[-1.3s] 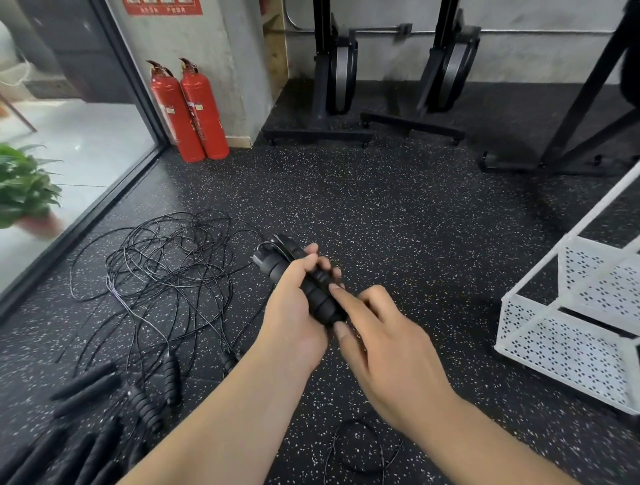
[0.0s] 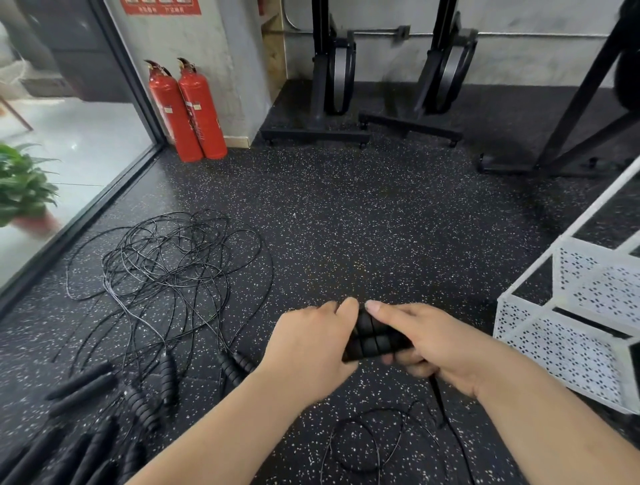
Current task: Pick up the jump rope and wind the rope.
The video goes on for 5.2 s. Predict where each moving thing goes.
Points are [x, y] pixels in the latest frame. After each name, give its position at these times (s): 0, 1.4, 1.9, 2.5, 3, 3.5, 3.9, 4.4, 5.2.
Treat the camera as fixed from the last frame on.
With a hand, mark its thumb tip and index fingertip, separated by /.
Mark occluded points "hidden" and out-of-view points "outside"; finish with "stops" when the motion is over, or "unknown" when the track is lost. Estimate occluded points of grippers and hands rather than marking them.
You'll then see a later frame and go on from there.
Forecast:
black jump rope with foam handles: [368, 335] [340, 348] [388, 353] [317, 299] [336, 334] [387, 377] [382, 318] [332, 294] [360, 353]
left hand: [358, 343]/[351, 310] [332, 361]/[323, 332] [390, 393]/[376, 338] [329, 317]/[308, 307] [334, 355]/[319, 329] [377, 396]/[375, 361] [404, 358]/[377, 287] [357, 325]/[330, 289] [348, 374]/[346, 328]
right hand: [368, 303]/[368, 340] [356, 312]/[354, 311] [384, 294]/[403, 321] [353, 328]/[350, 339] [349, 328]/[359, 332] [395, 340]/[413, 341] [389, 290]/[393, 320] [365, 317]/[371, 335] [359, 344]/[367, 330]

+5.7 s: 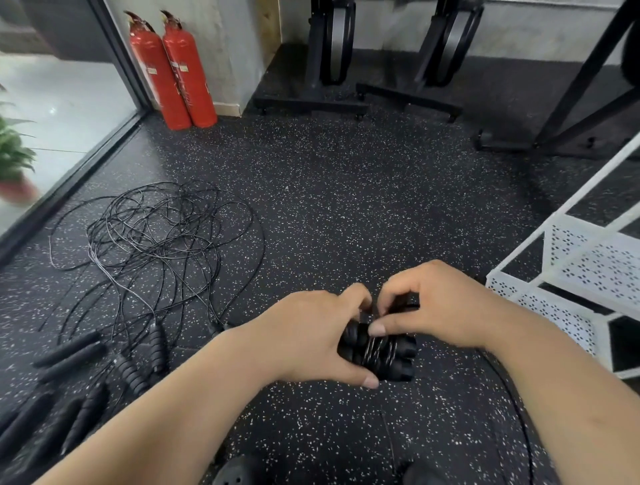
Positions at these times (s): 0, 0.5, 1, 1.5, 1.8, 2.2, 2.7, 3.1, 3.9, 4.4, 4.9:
black jump rope with foam handles: [374, 350] [355, 267] [298, 245] [361, 332] [384, 340] [377, 279] [311, 270] [375, 347] [314, 265] [372, 344] [394, 277]
left hand: [379, 384]/[368, 312] [368, 259]/[349, 246] [316, 262]/[281, 238] [349, 352]/[347, 306] [376, 371]/[381, 296] [382, 329]/[369, 227] [310, 302]/[301, 273] [346, 361]/[377, 281] [317, 298]/[298, 272] [337, 355]/[378, 271] [387, 328]/[379, 215]
right hand: [369, 331]/[379, 321] [367, 264]/[361, 282] [358, 278]/[358, 280] [353, 320]/[363, 303] [375, 306]/[385, 302] [382, 285]/[377, 294] [350, 291]/[351, 294] [363, 326]/[371, 308] [347, 308]/[348, 312] [356, 320]/[374, 304] [417, 280]/[413, 288]

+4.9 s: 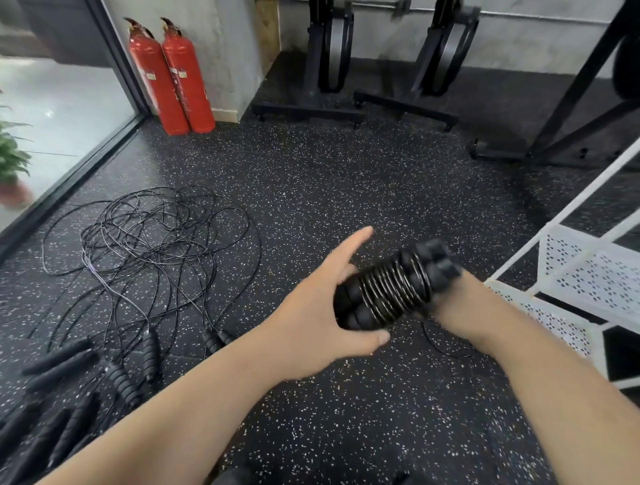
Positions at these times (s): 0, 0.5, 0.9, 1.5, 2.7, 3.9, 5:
black jump rope with foam handles: [390, 288] [320, 285] [364, 356] [364, 307] [338, 303] [333, 266] [346, 266]
left hand: [383, 341]/[375, 227] [327, 321]/[308, 295] [335, 376]/[353, 339] [351, 316]/[341, 265] [346, 249]/[357, 281] [316, 245]/[336, 229] [339, 255]/[343, 240]
right hand: [414, 290]/[410, 300] [351, 325]/[359, 331] [344, 335]/[367, 324] [368, 282]/[384, 292] [356, 251]/[353, 275] [352, 260]/[349, 244] [350, 258]/[370, 222]

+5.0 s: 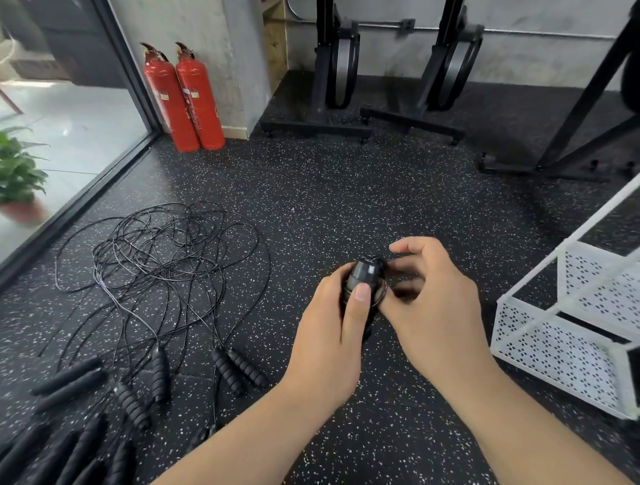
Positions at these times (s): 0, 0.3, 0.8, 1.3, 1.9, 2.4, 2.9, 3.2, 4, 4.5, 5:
black jump rope with foam handles: [366, 292] [369, 293] [374, 300] [362, 311] [362, 312] [366, 314] [342, 304] [340, 298] [441, 319] [613, 408] hidden
left hand: [360, 282]/[361, 263] [360, 280]/[365, 265] [365, 280]/[369, 270] [345, 261]/[377, 279] [354, 266]/[375, 275] [364, 274]/[375, 287] [332, 260]/[349, 289] [336, 252]/[348, 280] [398, 266]/[409, 288] [496, 282]/[508, 313] outside
right hand: [370, 283]/[390, 247] [380, 286]/[380, 257] [383, 279]/[396, 260] [394, 267]/[390, 258] [389, 275]/[391, 266] [391, 290]/[394, 272] [354, 308]/[352, 320] [352, 286]/[356, 310] [456, 230]/[410, 262] [580, 249]/[512, 289] outside

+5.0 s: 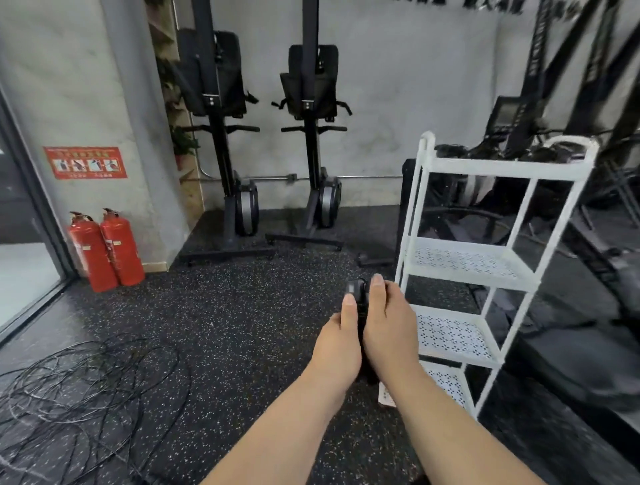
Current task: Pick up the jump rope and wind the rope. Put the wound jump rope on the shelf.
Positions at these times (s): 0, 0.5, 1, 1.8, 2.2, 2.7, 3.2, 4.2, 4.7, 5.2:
black jump rope with foam handles: [361, 318] [427, 288] [476, 261] [498, 254] [497, 258] stops
left hand: [351, 289]/[365, 316] [430, 265]/[443, 285] [471, 241]/[479, 255] [467, 285]/[469, 257] [460, 292]/[461, 261] [458, 287]/[458, 255] [404, 293]/[395, 257] [170, 401]/[156, 361] [117, 431]/[105, 404] [123, 470]/[118, 450]
right hand: [379, 277]/[367, 296] [466, 229]/[448, 235] [482, 272]/[512, 236] [496, 266]/[513, 244] [501, 270]/[509, 257] [491, 275]/[500, 263] [424, 271]/[438, 261] [180, 395]/[196, 367] [162, 427]/[175, 404] [154, 474]/[157, 459]

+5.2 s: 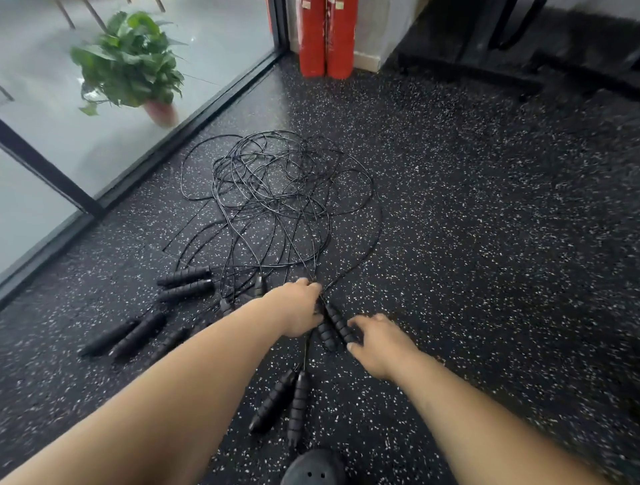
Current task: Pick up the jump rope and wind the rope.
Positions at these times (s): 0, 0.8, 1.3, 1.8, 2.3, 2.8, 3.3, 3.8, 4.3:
black jump rope with foam handles: [334, 326] [323, 318] [328, 318] [347, 300] [502, 234] hidden outside outside outside
left hand: [319, 314]/[315, 284] [309, 337]/[313, 308] [328, 330]/[324, 318] [347, 298]/[334, 291] [489, 249]/[491, 237] unknown
right hand: [349, 342]/[350, 321] [321, 344]/[316, 323] [322, 343]/[315, 322] [341, 323]/[337, 285] [496, 299]/[545, 186] unknown

